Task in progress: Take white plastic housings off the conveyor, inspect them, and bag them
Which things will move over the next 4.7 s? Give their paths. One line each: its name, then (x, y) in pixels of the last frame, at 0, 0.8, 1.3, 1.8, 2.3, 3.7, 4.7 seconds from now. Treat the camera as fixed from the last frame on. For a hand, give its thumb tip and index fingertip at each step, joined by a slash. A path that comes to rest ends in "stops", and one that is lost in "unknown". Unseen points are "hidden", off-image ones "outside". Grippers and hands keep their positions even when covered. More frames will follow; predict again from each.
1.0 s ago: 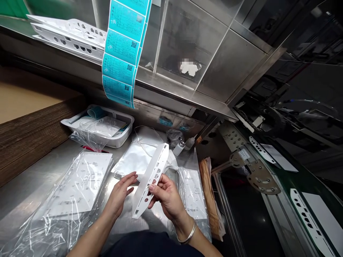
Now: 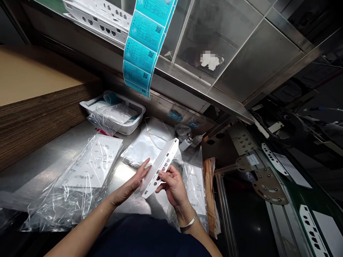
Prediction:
white plastic housing with port holes: (160, 168) (159, 168) (150, 157) (150, 158) (151, 159) (115, 173) (147, 168)
small white wipe: hidden hidden (181, 148) (175, 145) (144, 166) hidden hidden
left hand: (138, 178)/(148, 159) (145, 184)/(148, 160) (142, 177)/(137, 156) (141, 179)/(135, 156) (142, 180)/(135, 156) (105, 188)/(110, 172) (137, 164)/(149, 158)
right hand: (160, 172)/(160, 171) (160, 173)/(160, 171) (178, 151)/(178, 151) (176, 150)/(176, 146) (150, 171)/(146, 169) (144, 164)/(146, 165) (158, 142)/(157, 141)

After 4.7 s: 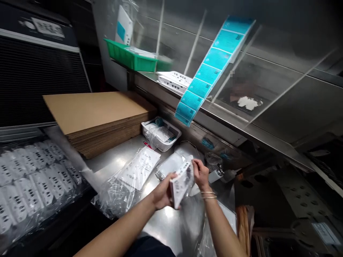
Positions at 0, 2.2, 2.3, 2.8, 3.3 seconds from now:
stack of bagged white housings: (137, 171) (66, 188) (18, 212) hidden outside
left hand: (176, 176)/(183, 174) (52, 203)/(60, 180) outside/(11, 219) outside outside

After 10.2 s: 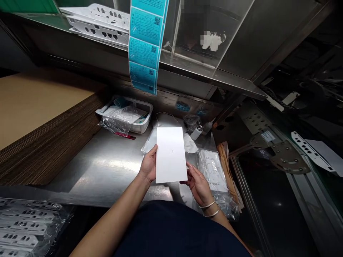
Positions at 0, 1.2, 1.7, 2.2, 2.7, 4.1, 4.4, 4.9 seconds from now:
white plastic housing with port holes: (171, 154) (173, 156) (169, 153) (187, 158) (181, 158) (177, 162) (182, 162) (181, 162)
left hand: (159, 145)/(169, 144) (161, 148)/(170, 147) (156, 145)/(166, 144) (196, 192)/(186, 156) (176, 171)/(167, 148) (162, 155)/(165, 156) (157, 158)/(159, 157) (159, 160)/(159, 158)
right hand: (192, 165)/(185, 161) (194, 158)/(189, 161) (199, 157)/(199, 154) (192, 156)/(178, 165) (193, 165)/(189, 159) (190, 161)/(183, 159) (183, 168)/(178, 165) (179, 169)/(175, 168)

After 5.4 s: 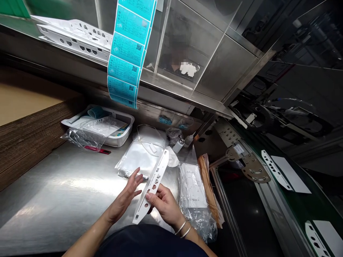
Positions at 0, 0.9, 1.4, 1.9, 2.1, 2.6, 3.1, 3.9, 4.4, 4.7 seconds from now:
white plastic housing with port holes: (152, 186) hidden hidden (137, 166) (120, 172) (119, 168) (123, 166) (102, 171) (104, 169) (116, 162)
small white wipe: hidden hidden hidden hidden hidden hidden hidden hidden (155, 142) (184, 140)

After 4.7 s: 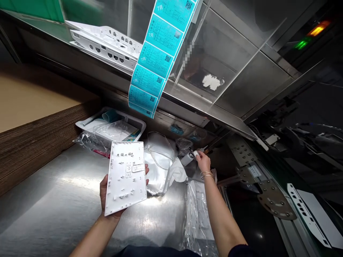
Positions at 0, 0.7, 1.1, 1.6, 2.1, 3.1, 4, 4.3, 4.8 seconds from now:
white plastic housing with port holes: (126, 176) (129, 172) (125, 174) (119, 174) (18, 248) (140, 197) (103, 227) (195, 213) (210, 208)
small white wipe: (196, 154) (184, 154) (142, 176) (173, 164) hidden hidden hidden hidden hidden
clear plastic bag: hidden hidden hidden hidden (147, 171) (147, 178) (88, 252) (194, 235) (210, 228)
left hand: (105, 176)/(130, 160) (110, 173)/(137, 157) (105, 179)/(130, 160) (99, 177)/(123, 160) (40, 231)/(58, 204) (138, 202)/(144, 182) (99, 245)/(117, 217) outside/(197, 247) unknown
right hand: (198, 155)/(198, 152) (185, 157)/(186, 151) (145, 178)/(141, 174) (170, 167)/(172, 165) (148, 188)/(148, 186) (163, 163)/(161, 167) outside (212, 219)/(207, 196) (223, 200)/(212, 196)

